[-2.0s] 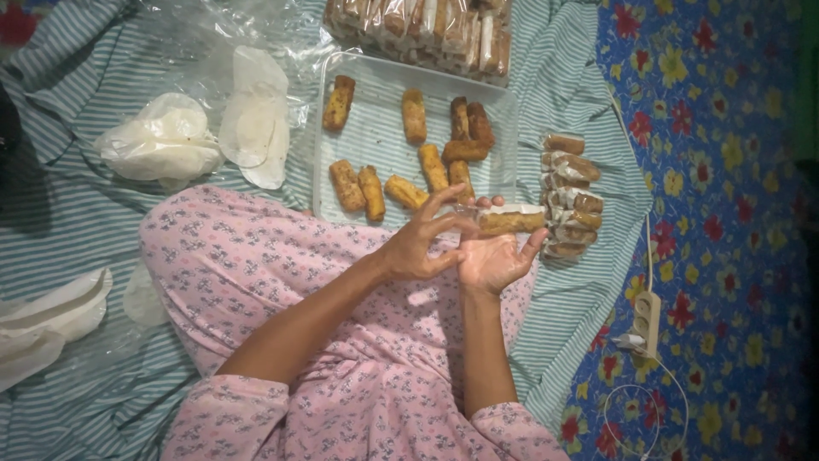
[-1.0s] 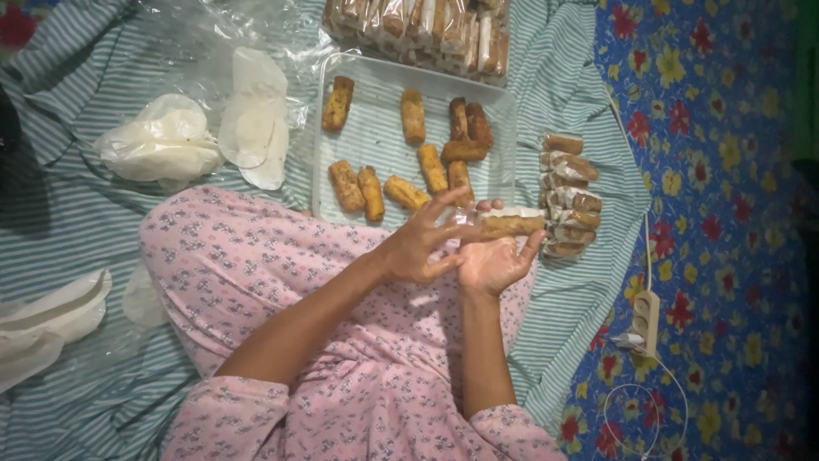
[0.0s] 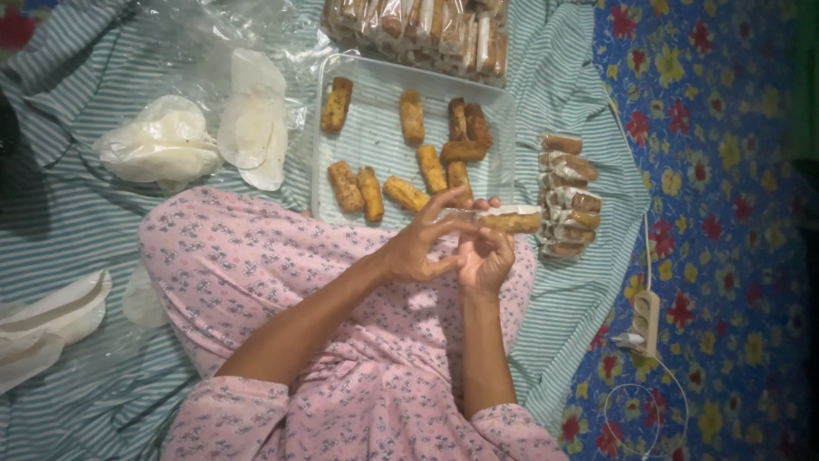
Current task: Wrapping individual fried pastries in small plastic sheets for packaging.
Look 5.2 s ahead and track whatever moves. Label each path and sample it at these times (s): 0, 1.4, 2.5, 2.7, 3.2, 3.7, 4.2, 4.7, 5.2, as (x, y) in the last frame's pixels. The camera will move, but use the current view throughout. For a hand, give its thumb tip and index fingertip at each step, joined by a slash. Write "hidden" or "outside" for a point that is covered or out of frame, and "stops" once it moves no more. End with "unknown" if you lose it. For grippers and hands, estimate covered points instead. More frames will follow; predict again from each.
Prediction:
left hand: (465, 262)/(478, 229) (466, 260)/(478, 226) (458, 230)/(453, 198) (459, 230)/(454, 197) (454, 228)/(454, 226) (450, 230)/(459, 227) (454, 236)/(457, 234) (458, 240)/(448, 243) (456, 237)/(448, 222)
right hand: (482, 220)/(495, 225) (478, 222)/(499, 209) (473, 231)/(506, 214) (465, 233)/(497, 213) (462, 233)/(493, 212) (460, 234)/(489, 209) (462, 228)/(489, 212) (469, 228)/(500, 213) (458, 230)/(496, 212)

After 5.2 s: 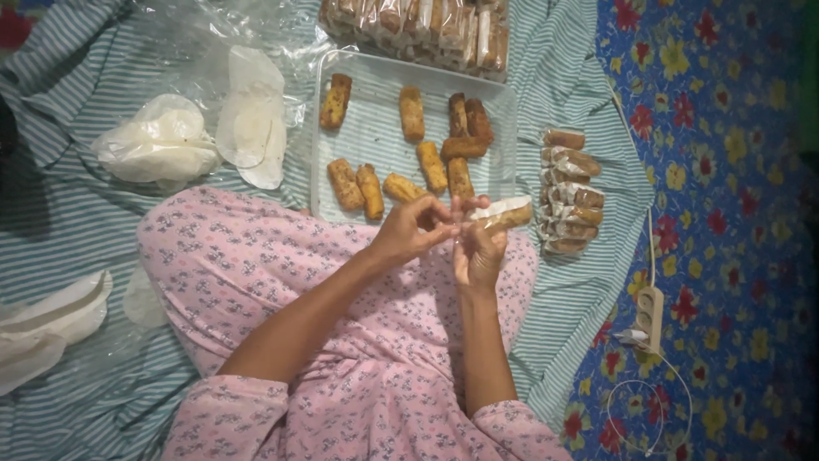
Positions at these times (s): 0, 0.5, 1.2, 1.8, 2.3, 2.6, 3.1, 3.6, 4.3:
fried pastry with white liner in clear plastic wrapper: (502, 215) (493, 204) (487, 194) (477, 202) (476, 205) (474, 206) (471, 206) (465, 207) (448, 213)
left hand: (457, 234)/(450, 219) (451, 228)/(450, 216) (447, 227)/(447, 218) (446, 241)/(443, 230) (447, 243)/(441, 231) (444, 241)/(440, 232) (445, 219)/(432, 223) (445, 211)/(431, 214) (433, 217)/(423, 212)
right hand: (459, 227)/(498, 208) (450, 216)/(481, 193) (480, 194)/(472, 178) (488, 191)/(466, 185) (493, 191)/(468, 185) (494, 190)/(461, 186) (488, 201)/(462, 197) (474, 200)/(456, 197) (451, 210)/(434, 206)

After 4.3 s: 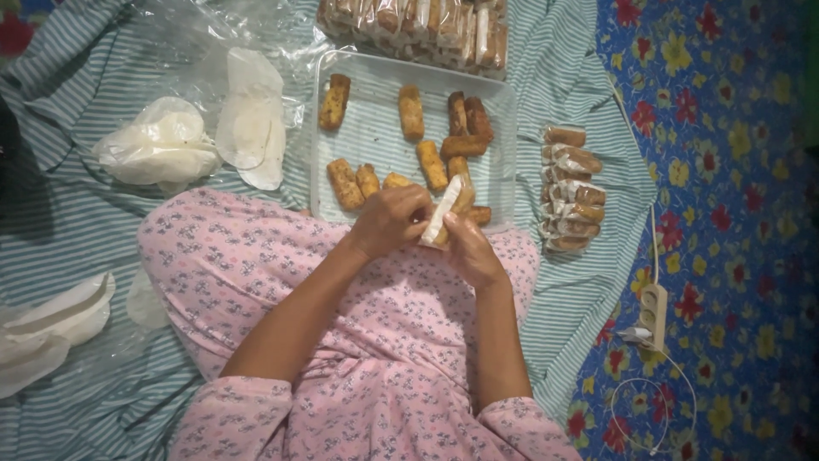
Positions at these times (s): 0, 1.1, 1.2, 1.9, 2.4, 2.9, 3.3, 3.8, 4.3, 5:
fried pastry with white liner in clear plastic wrapper: (447, 214) (442, 221) (441, 223) (446, 230) (445, 233) (444, 236) stops
left hand: (432, 218)/(422, 214) (431, 202)/(431, 198) (435, 204)/(434, 189) (437, 220)/(436, 199) (436, 225)/(439, 205) (435, 229)/(443, 209) (435, 229)/(439, 210) (431, 232)/(433, 216) (429, 212)/(427, 209) (427, 209)/(429, 195)
right hand: (450, 211)/(433, 208) (429, 227)/(427, 225) (428, 231)/(426, 215) (427, 258)/(436, 218) (428, 262)/(438, 222) (426, 267)/(435, 217) (426, 267)/(435, 217) (426, 271)/(433, 220) (428, 275)/(432, 228) (432, 278)/(431, 234)

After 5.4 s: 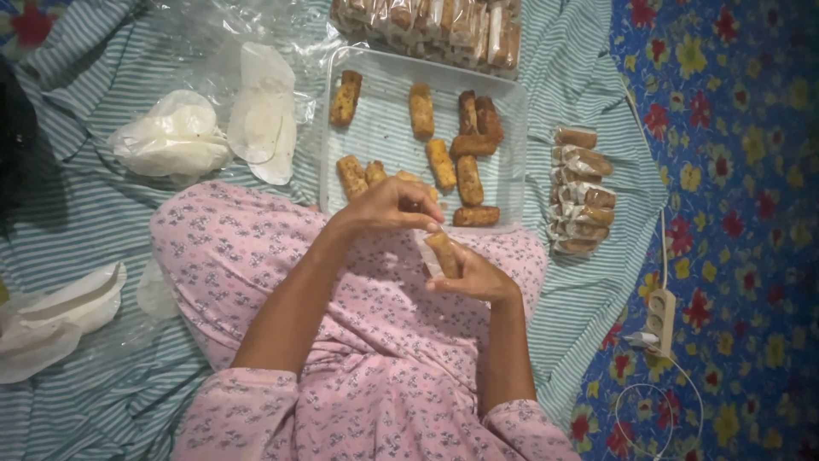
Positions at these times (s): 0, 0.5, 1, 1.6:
right hand: (439, 292)/(432, 256) (435, 288)/(430, 249) (433, 288)/(427, 246) (431, 284)/(425, 239)

